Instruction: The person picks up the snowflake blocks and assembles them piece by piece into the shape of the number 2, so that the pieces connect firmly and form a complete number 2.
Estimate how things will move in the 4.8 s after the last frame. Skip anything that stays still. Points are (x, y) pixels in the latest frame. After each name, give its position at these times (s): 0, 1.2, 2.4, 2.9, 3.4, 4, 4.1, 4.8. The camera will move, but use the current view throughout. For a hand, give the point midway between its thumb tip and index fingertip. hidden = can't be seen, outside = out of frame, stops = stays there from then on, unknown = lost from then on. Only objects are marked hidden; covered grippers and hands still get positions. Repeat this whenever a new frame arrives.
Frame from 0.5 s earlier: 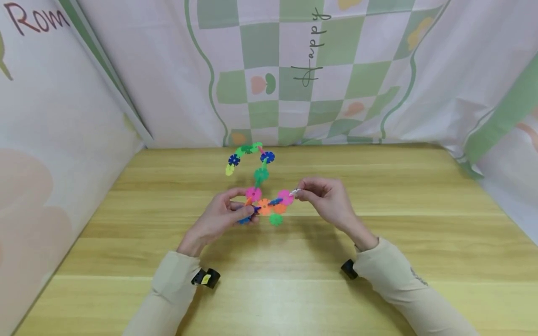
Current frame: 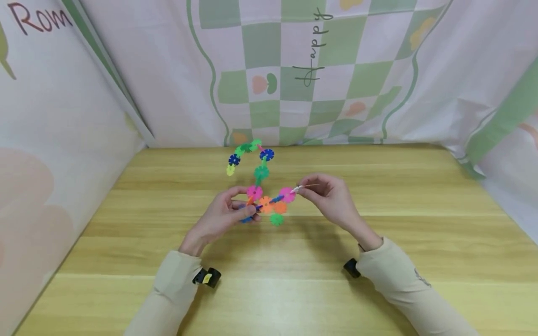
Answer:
multicolored snowflake block assembly: (255, 192) (245, 186) (244, 189) (251, 194) (253, 196) (254, 196) stops
white snowflake block: (297, 189) (289, 182) (286, 185) (293, 193) (294, 194) (295, 196) stops
orange snowflake block: (280, 207) (275, 209) (304, 187) (307, 189) stops
left hand: (267, 201) (258, 194) (258, 197) (263, 203) (265, 204) stops
right hand: (310, 189) (293, 206) (316, 186) stops

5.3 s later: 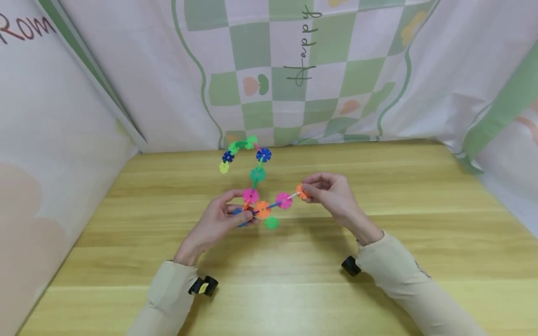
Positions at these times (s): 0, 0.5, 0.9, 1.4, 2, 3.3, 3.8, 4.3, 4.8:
multicolored snowflake block assembly: (251, 196) (248, 195) (246, 196) (241, 195) (240, 196) (240, 194) (234, 192) (229, 188) (230, 189)
white snowflake block: (293, 195) (290, 196) (288, 196) (284, 196) (281, 198) (283, 199) (278, 195) stops
orange snowflake block: (303, 191) (301, 190) (299, 190) (294, 191) (292, 194) (294, 196) (290, 192) stops
left hand: (263, 205) (261, 202) (262, 204) (260, 200) (260, 200) (260, 199) (255, 196) (250, 191) (251, 192)
right hand: (314, 186) (310, 187) (308, 188) (306, 190) (303, 193) (304, 191) (308, 182) (296, 208) (281, 225)

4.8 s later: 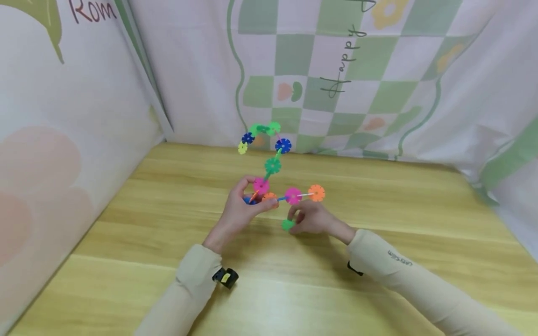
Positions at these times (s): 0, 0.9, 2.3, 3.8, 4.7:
multicolored snowflake block assembly: (261, 186) (261, 187) (262, 188) (270, 190) (272, 203)
green snowflake block: (288, 225) (318, 204) (324, 194) (335, 196) (333, 199)
right hand: (302, 227) (333, 201) (337, 194) (328, 195) (326, 200)

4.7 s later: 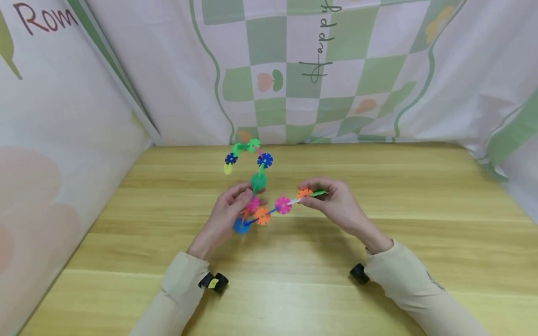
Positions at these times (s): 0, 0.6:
multicolored snowflake block assembly: (253, 203) (252, 216)
white snowflake block: (294, 201) (296, 215)
orange snowflake block: (304, 194) (307, 209)
green snowflake block: (319, 193) (321, 206)
right hand: (311, 195) (313, 210)

